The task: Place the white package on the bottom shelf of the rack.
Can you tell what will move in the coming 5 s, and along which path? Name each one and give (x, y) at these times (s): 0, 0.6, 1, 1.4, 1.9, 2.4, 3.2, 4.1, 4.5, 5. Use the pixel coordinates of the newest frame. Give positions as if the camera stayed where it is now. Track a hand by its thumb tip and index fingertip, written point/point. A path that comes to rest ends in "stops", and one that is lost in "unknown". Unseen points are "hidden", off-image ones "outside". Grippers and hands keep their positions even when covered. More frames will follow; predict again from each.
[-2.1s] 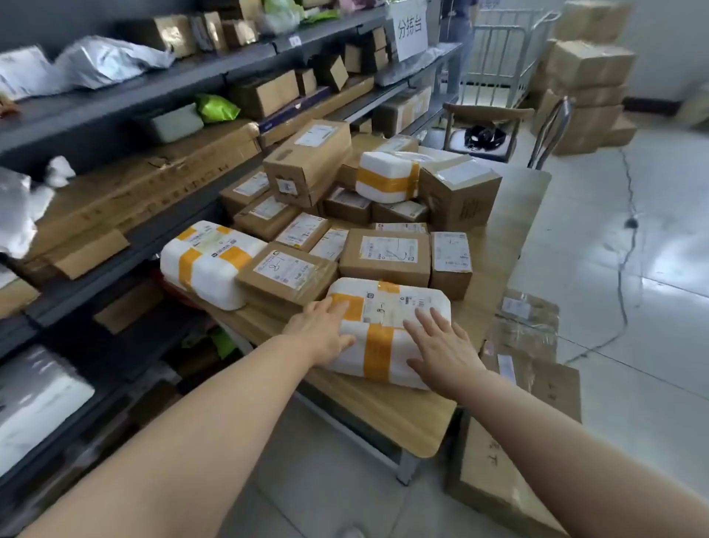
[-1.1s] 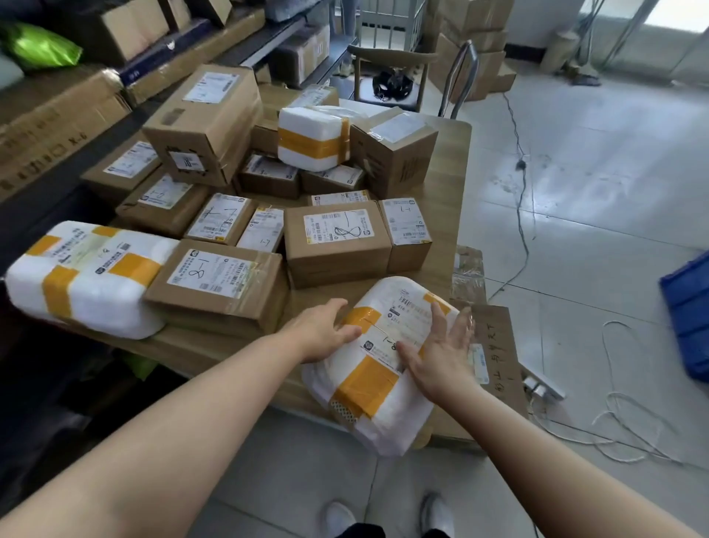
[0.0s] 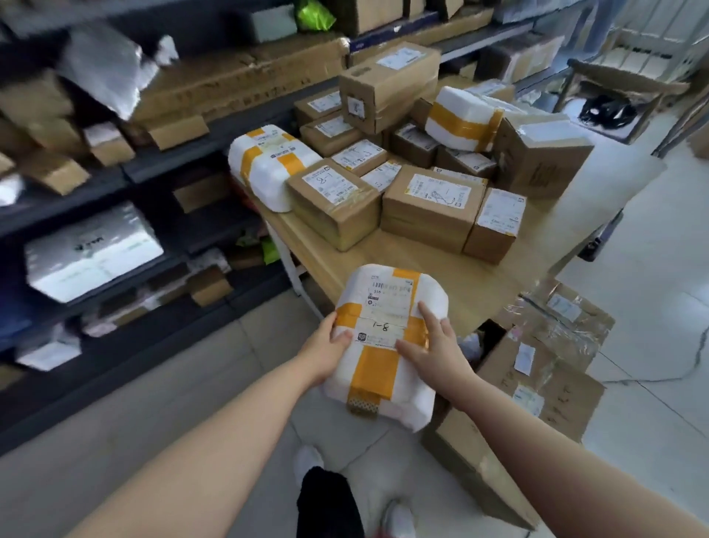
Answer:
white package with orange tape: (384, 342) (87, 491) outside outside outside hidden hidden hidden hidden hidden
left hand: (348, 328)/(339, 309) (31, 508)/(26, 490) outside outside outside unknown
right hand: (397, 337)/(420, 300) (99, 459)/(113, 396) outside outside outside outside unknown

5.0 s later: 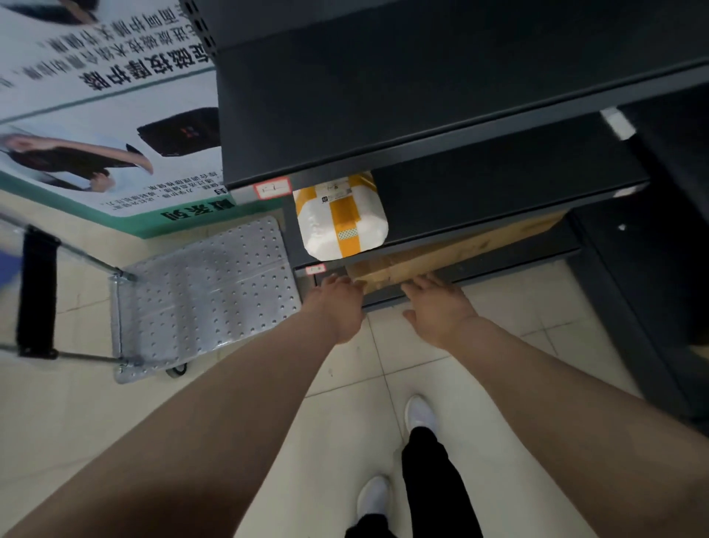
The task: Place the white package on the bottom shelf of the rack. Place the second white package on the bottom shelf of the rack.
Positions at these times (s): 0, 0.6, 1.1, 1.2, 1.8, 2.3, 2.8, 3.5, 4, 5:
left hand: (361, 307)/(361, 277) outside unknown
right hand: (404, 306)/(404, 282) outside unknown

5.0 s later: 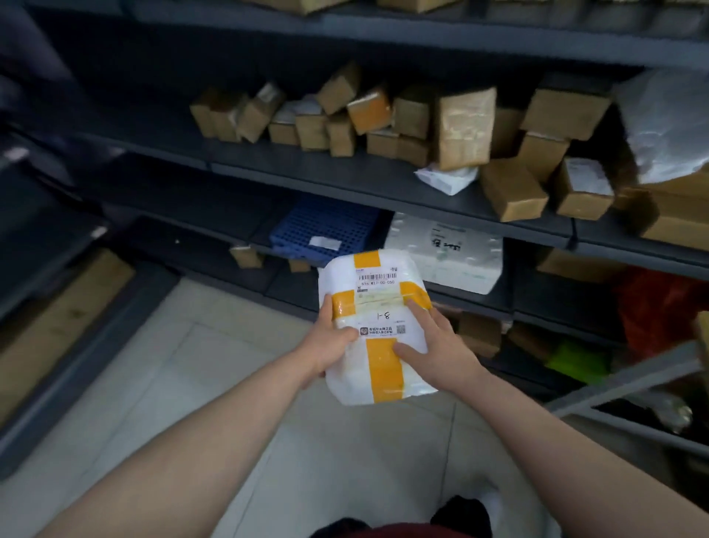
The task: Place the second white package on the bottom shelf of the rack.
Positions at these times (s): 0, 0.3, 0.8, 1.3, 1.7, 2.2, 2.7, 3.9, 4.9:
white package with orange tape: (378, 325) (257, 341) (115, 344) (31, 341) outside outside outside outside outside
left hand: (354, 333)/(335, 292) (216, 351)/(184, 327) (60, 350)/(15, 349) outside outside outside outside outside (108, 274)/(125, 258)
right hand: (393, 340)/(410, 295) (258, 353)/(267, 301) (106, 332)/(103, 291) (9, 317)/outside outside outside outside outside (151, 283)/(176, 267)

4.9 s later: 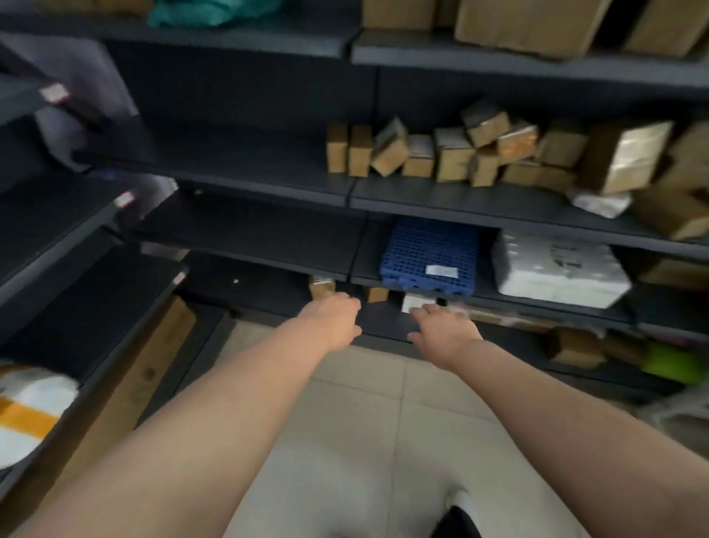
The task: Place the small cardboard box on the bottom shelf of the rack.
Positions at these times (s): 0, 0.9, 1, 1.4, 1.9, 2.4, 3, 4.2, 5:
small cardboard box marked 1-8: hidden outside outside outside outside outside outside outside (708, 425)
left hand: (358, 324)/(355, 306) outside outside outside outside outside outside outside (677, 433)/(635, 379)
right hand: (409, 330)/(414, 310) outside outside outside outside outside outside outside outside

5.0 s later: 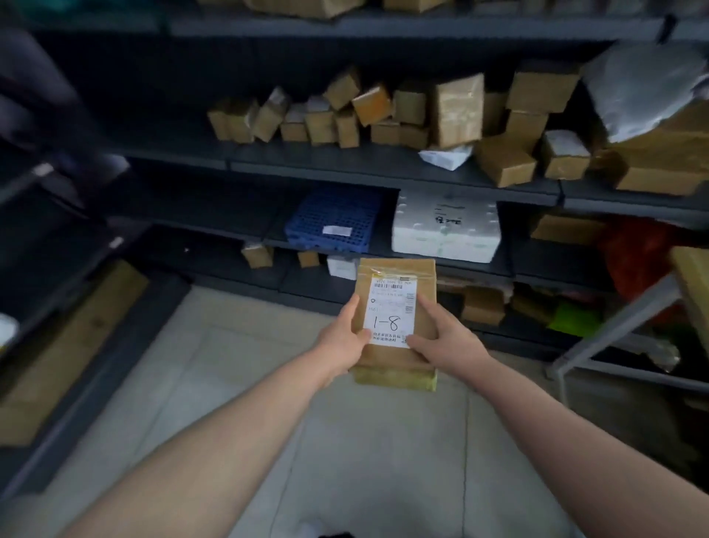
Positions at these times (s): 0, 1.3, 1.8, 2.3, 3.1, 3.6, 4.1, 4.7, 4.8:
small cardboard box marked 1-8: (395, 321) (71, 282) (33, 280) (28, 280) (5, 283) stops
left hand: (368, 326)/(355, 289) (43, 291)/(12, 283) (3, 288)/outside (5, 288)/outside (10, 300)/outside (17, 302)/(5, 292) (14, 273)/(14, 270) (138, 244)/(149, 240) (173, 240)/(184, 232)
right hand: (407, 333)/(419, 285) (78, 272)/(60, 248) (37, 272)/(25, 255) (32, 275)/(23, 262) (34, 278)/(4, 276) (48, 273)/(31, 268) (52, 260)/(52, 252) (173, 248)/(190, 238) (202, 248)/(219, 238)

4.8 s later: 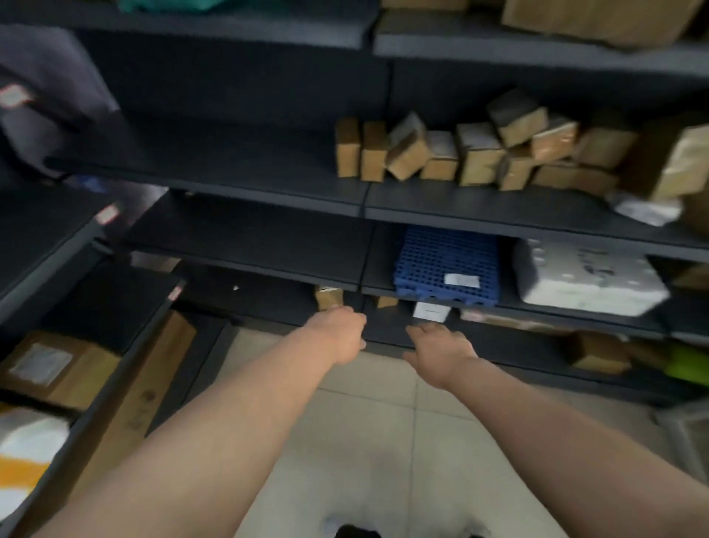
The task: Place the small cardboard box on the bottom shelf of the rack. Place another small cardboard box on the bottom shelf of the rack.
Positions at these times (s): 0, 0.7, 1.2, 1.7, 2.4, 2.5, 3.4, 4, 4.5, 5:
left hand: (364, 338)/(360, 319) outside outside outside outside outside outside outside outside outside
right hand: (405, 348)/(409, 326) outside outside outside outside outside outside outside outside outside

